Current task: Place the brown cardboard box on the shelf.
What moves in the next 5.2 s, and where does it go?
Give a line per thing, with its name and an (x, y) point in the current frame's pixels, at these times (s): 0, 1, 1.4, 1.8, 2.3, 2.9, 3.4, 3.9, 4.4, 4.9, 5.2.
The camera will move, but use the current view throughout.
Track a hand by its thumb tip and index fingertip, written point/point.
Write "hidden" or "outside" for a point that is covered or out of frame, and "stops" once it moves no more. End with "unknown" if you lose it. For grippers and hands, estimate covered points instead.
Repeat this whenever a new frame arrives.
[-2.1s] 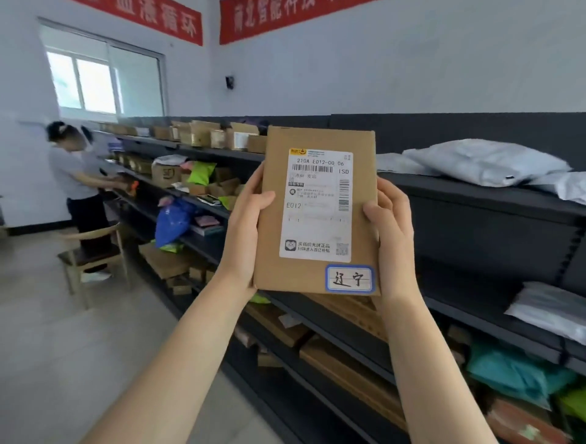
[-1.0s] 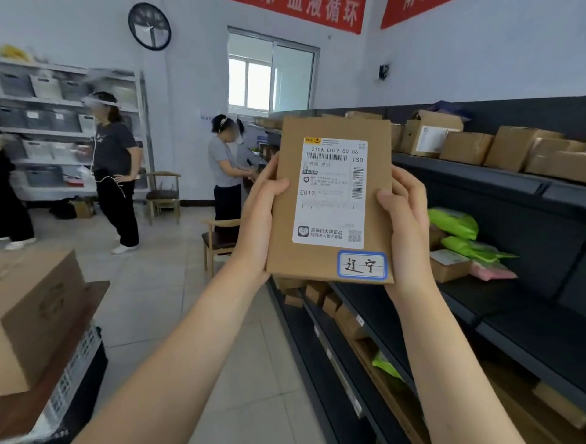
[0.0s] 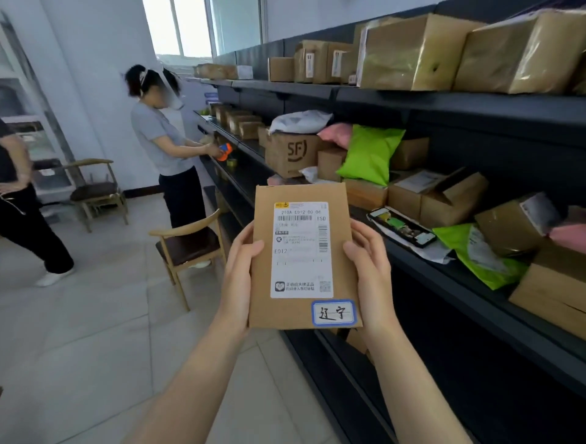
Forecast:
brown cardboard box with blue-bordered sticker: (303, 256) (310, 241) (341, 275) (363, 290) (361, 291) (361, 291) (361, 291) hidden hidden hidden hidden
left hand: (262, 241)/(261, 222) (302, 235)/(311, 228) (336, 262)/(346, 262) (360, 276)/(366, 277) (359, 264)/(366, 260) (336, 232)/(350, 230) (381, 280)/(403, 286) unknown
right hand: (343, 244)/(345, 219) (330, 248)/(344, 242) (359, 282)/(370, 278) (384, 297)/(387, 292) (393, 294)/(404, 292) (368, 267)/(374, 256) (441, 388)/(437, 339) unknown

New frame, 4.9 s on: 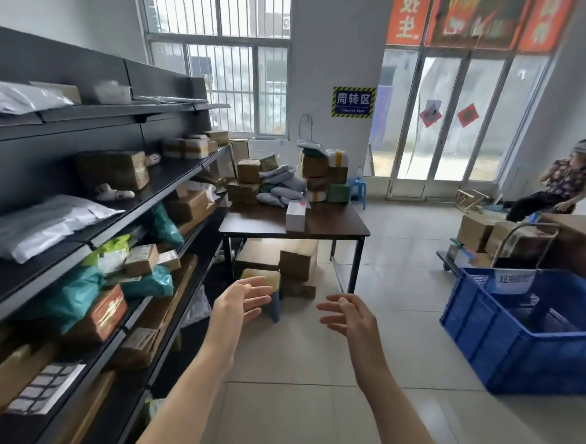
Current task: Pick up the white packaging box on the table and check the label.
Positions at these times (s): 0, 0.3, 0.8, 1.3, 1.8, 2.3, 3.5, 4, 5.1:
white and pink LED bulb box: (296, 216) (296, 216) (296, 216) (296, 216) (296, 216) (296, 216) (299, 133) (302, 126) (297, 123)
left hand: (245, 284)/(268, 280) (260, 223)/(277, 220) (264, 176)/(274, 173) (278, 160)/(285, 159) (283, 177)/(289, 176) (288, 201)/(294, 203) (290, 131)/(295, 133) (292, 126)/(295, 129) (292, 123)/(293, 119)
right hand: (342, 300)/(325, 301) (326, 235)/(314, 234) (311, 183)/(303, 183) (309, 165)/(304, 165) (309, 178)/(306, 178) (309, 209)/(309, 210) (305, 128)/(306, 130) (312, 124)/(309, 123) (310, 128)/(310, 124)

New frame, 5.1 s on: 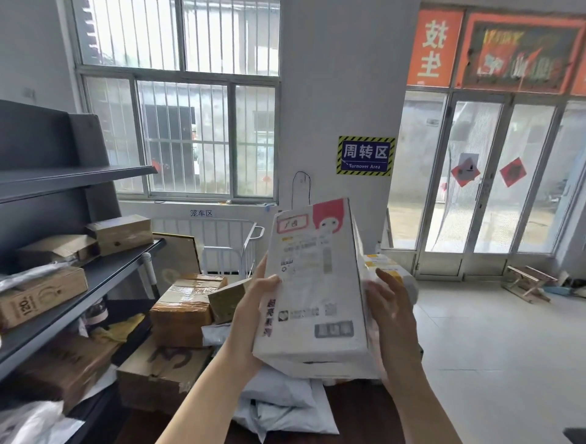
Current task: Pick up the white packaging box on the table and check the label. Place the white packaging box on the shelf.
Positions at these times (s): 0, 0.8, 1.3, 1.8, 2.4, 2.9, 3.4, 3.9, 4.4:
white and pink LED bulb box: (314, 287) (340, 248) (315, 248) hidden hidden hidden hidden hidden hidden
left hand: (289, 285)/(293, 253) (306, 245)/(299, 199) (270, 242)/(264, 187) unknown
right hand: (364, 288)/(365, 271) (384, 252)/(384, 216) (367, 244)/(365, 199) unknown

